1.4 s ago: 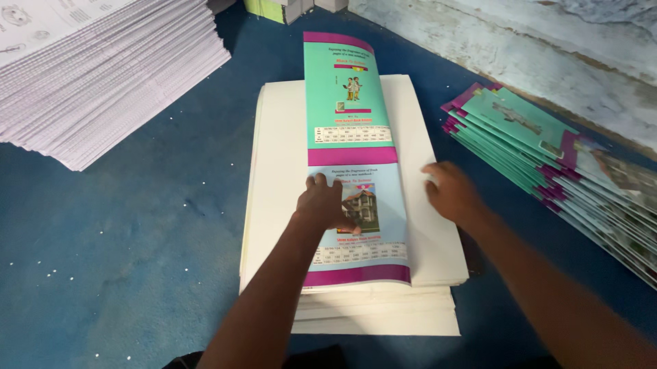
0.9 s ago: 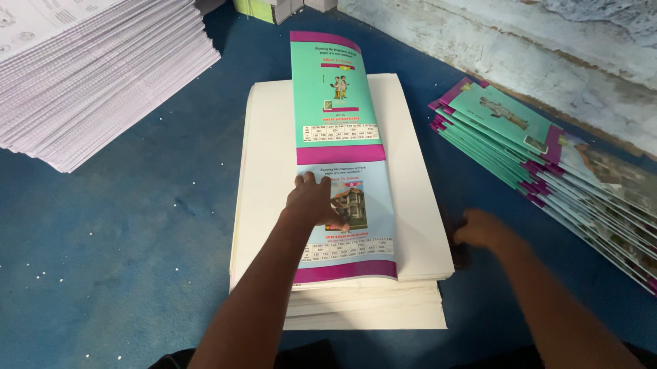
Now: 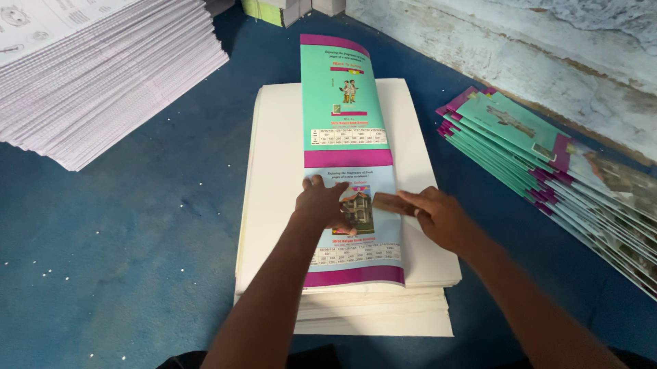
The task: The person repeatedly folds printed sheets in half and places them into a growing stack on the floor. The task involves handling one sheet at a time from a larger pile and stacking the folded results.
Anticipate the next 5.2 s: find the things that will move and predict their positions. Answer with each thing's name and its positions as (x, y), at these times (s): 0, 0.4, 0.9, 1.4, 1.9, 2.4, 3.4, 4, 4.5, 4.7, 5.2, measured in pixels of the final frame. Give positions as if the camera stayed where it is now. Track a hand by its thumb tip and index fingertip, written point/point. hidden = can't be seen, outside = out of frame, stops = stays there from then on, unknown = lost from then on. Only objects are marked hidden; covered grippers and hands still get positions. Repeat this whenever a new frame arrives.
brown wooden creasing stick: (404, 207) (400, 210) (396, 179) (389, 129) (388, 97) (387, 95) (390, 164) (400, 230) (409, 261) (410, 263) (460, 213)
left hand: (350, 239)/(346, 183) (351, 240)/(347, 184) (353, 243)/(348, 190) (354, 248)/(346, 193) (355, 256)/(347, 194) (356, 257)/(348, 196) (353, 241)/(342, 183) stops
right hand: (419, 213)/(399, 190) (413, 220)/(399, 201) (404, 188)/(395, 171) (394, 140)/(389, 123) (393, 108)/(394, 93) (391, 105)/(392, 91) (392, 173)/(388, 155) (406, 238)/(392, 220) (414, 265)/(397, 251) (413, 270)/(396, 256) (455, 211)/(452, 198)

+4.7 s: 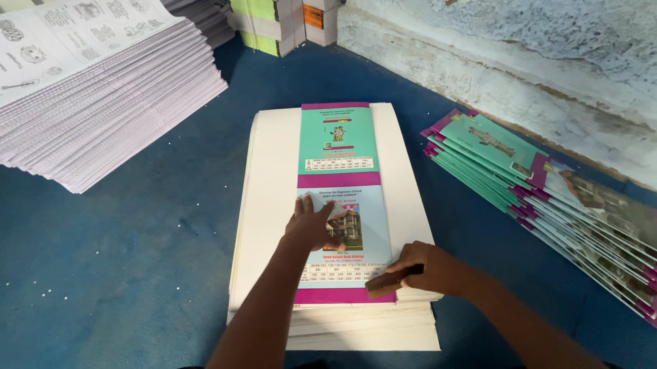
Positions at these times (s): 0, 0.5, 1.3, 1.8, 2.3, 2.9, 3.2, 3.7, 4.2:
folded green, blue and purple printed cover sheet: (339, 181) (339, 182) (351, 185) (378, 187) (423, 154) (558, 147) (557, 176) (540, 173) (544, 169)
brown wooden creasing stick: (395, 278) (443, 229) (459, 262) stops
left hand: (344, 254)/(332, 200) (344, 253)/(332, 200) (366, 259)/(346, 209) (378, 231)/(355, 194) (359, 228)/(344, 204) (358, 234)/(345, 209) (358, 237)/(346, 212) (359, 239)/(348, 214) (358, 243)/(351, 219)
right hand: (403, 286)/(387, 272) (443, 228)/(440, 214) (434, 214)/(436, 215) (432, 215)/(434, 205) (469, 164)/(469, 153) (600, 176)/(589, 159) (599, 212)/(578, 194) (581, 224)/(558, 196) (540, 217)/(537, 189)

